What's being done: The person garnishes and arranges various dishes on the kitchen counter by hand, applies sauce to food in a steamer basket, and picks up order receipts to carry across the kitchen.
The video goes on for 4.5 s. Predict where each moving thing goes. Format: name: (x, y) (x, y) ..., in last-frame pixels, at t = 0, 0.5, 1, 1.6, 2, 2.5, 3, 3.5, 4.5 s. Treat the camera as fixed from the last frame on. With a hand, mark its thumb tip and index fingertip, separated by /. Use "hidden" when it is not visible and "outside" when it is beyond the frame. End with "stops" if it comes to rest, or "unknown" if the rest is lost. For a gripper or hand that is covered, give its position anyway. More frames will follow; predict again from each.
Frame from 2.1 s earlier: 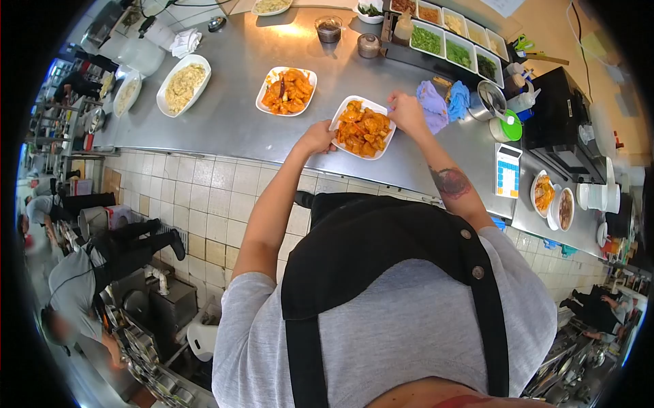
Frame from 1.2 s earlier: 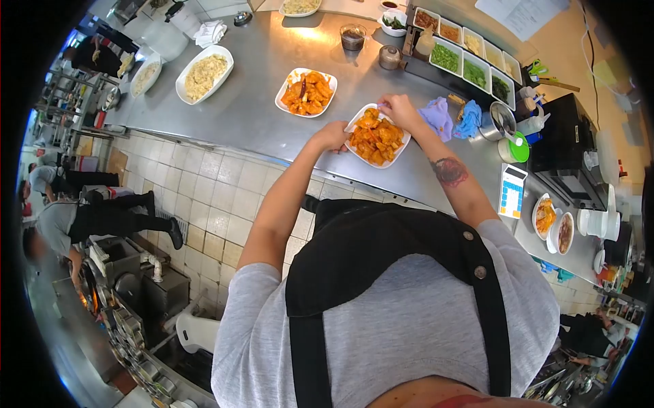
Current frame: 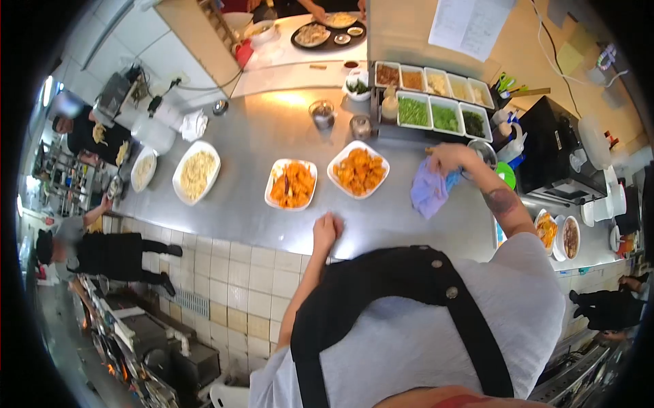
metal seasoning spoon: hidden (415, 81) (416, 79) (419, 64) (385, 130) (376, 154) (370, 154) (419, 80) hidden
left hand: (329, 213)/(337, 228) (336, 215)/(344, 217) (340, 181)/(353, 181) (323, 190)/(325, 189) (329, 206)/(341, 210) (333, 213)/(337, 214) (344, 209)/(346, 209) (351, 205)/(352, 207) (279, 275)/(285, 283)
right hand: (438, 169)/(433, 164) (419, 80)/(419, 82) (423, 76)/(425, 79) (431, 68)/(433, 72) (406, 132)/(403, 136) (393, 153)/(394, 157) (389, 156)/(387, 153) (426, 78)/(429, 80) (422, 200)/(424, 197)

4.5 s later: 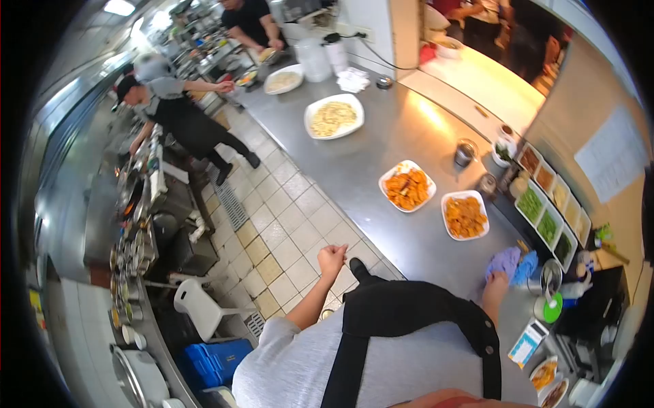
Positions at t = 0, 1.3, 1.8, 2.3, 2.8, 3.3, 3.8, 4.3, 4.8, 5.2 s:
large white plate of fried rice: (333, 117) (333, 117) (333, 107) (328, 92) stops
left hand: (345, 245)/(343, 255) (313, 181)/(318, 180) (338, 128)/(333, 118) (334, 105)/(344, 114) (347, 299)/(341, 292) (242, 385)/(245, 388) (234, 383)/(238, 379) (256, 348)/(258, 358) (245, 330)/(252, 339) (259, 300)/(269, 304)
right hand: (491, 276)/(493, 275) (383, 256)/(386, 261) (391, 253)/(400, 252) (347, 266)/(354, 271) (272, 341)/(273, 339) (226, 346)/(225, 345) (233, 329)/(233, 330) (240, 319)/(240, 324) (143, 380)/(121, 375) (231, 377)/(226, 369)

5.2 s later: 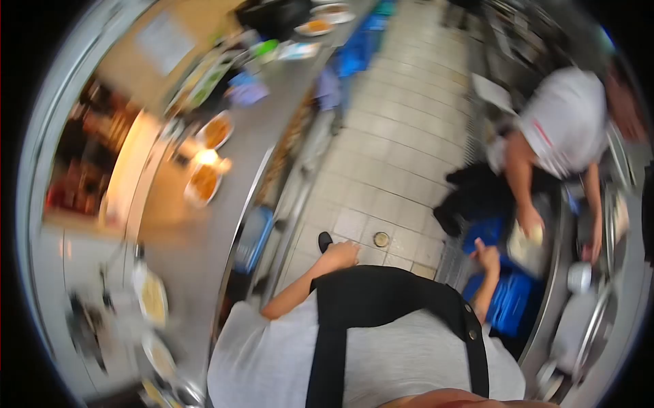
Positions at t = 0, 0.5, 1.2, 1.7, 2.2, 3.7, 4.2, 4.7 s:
square white plate of orange fried pieces: (215, 132) (215, 132) (215, 132) (215, 132) (215, 132) (213, 134) (202, 126) (170, 246)
wooden clothespin: hidden hidden hidden hidden (285, 203) (237, 139) (231, 135) (202, 265)
left hand: (356, 262)/(354, 251) (270, 220)/(267, 213) (243, 206)/(249, 213) (265, 198)/(256, 201) (266, 198)/(272, 187) (217, 140)/(213, 142) (201, 134)/(198, 137) (173, 249)/(171, 255)
right hand: (477, 240)/(476, 255) (323, 153)/(335, 159) (232, 89)/(235, 88) (263, 78)/(265, 77) (296, 178)/(294, 181) (228, 121)/(219, 121) (173, 48)/(177, 55) (74, 102)/(69, 97)

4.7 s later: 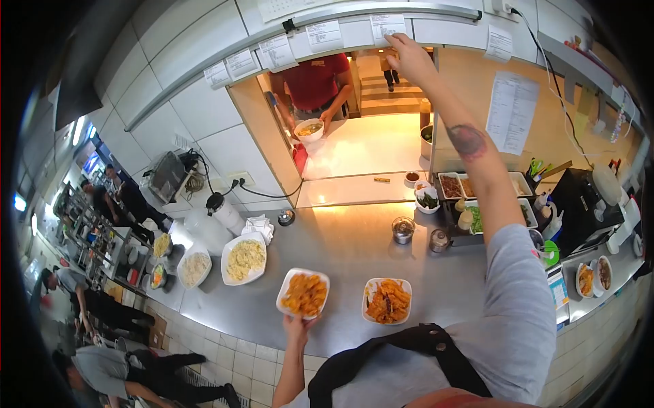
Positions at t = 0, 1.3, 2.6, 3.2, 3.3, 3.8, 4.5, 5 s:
square white plate of orange fried pieces: (304, 294) (293, 304) stops
white bowl of brown soup with underplate: (604, 273) (604, 273) (604, 273) (604, 273) (604, 273) (604, 272) (597, 286) (522, 326)
wooden clothespin: (304, 316) (298, 329) hidden hidden hidden hidden hidden hidden
left hand: (301, 310)/(295, 303) (286, 383)/(285, 382) unknown
right hand: (390, 52)/(388, 36) (383, 67)/(369, 38) (560, 366)/(559, 362) (614, 304)/(609, 301) (615, 292)/(611, 290) (617, 274)/(613, 270) (615, 278)/(609, 275) (548, 309)/(539, 305)

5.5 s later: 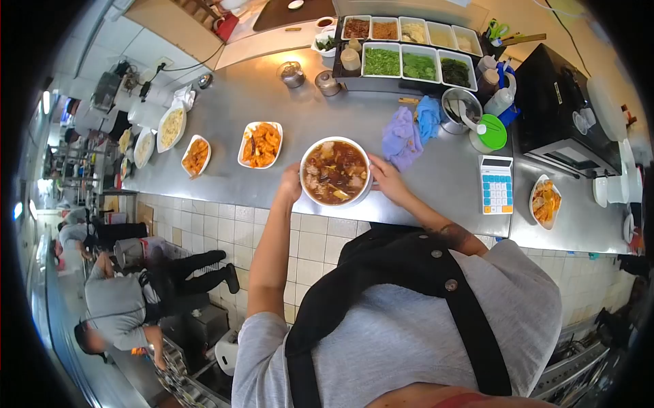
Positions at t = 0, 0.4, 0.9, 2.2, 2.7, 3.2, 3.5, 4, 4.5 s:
blue cloth: (427, 118) (423, 123) (395, 87) (330, 125) (372, 148) (354, 116) (374, 125) stops
white bowl of brown soup with underplate: (335, 172) (333, 161) stops
metal garnish spoon: hidden hidden hidden hidden hidden hidden hidden (370, 67) (394, 62)
left hand: (302, 162)/(312, 161) (294, 140)/(309, 140) (295, 151)/(305, 148) (299, 154)/(290, 150) (297, 155)/(294, 149) (285, 112)/(314, 116) (247, 128)/(277, 117) (279, 204)/(278, 198) (283, 206)/(284, 201)
right hand: (372, 167)/(365, 156) (421, 93)/(424, 96) (407, 61)/(412, 61) (329, 127)/(330, 122) (368, 145)/(372, 148) (352, 102)/(344, 107) (381, 110)/(380, 110) (371, 67)/(381, 65) (399, 56)/(404, 58)

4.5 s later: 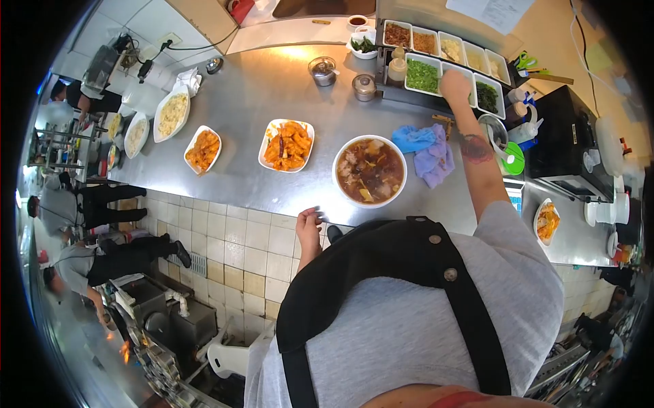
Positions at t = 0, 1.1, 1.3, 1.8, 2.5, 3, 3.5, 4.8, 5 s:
white bowl of brown soup with underplate: (370, 170) (370, 170) (370, 170) (370, 171) (384, 158) (360, 109) (267, 86) (229, 71) (232, 60)
metal garnish spoon: (438, 80) (383, 162) (421, 123) hidden hidden hidden hidden hidden hidden
wooden clothespin: hidden (270, 74) (270, 74) (270, 74) (270, 74) (270, 74) (270, 74) (294, 87) (313, 99)
left hand: (315, 216)/(314, 210) (327, 201)/(332, 199) (327, 195)/(332, 192) (333, 168)/(335, 162) (338, 177)/(343, 175) (317, 154)/(317, 158) (237, 121)/(240, 127) (219, 95)/(228, 95) (225, 82)/(235, 82)
right hand: (446, 76)/(448, 78) (403, 159)/(405, 159) (430, 120)/(431, 122) (422, 146)/(420, 148) (411, 129)/(399, 126) (345, 70)/(342, 74) (253, 53)/(253, 63) (278, 81)/(280, 79) (295, 91)/(298, 86)

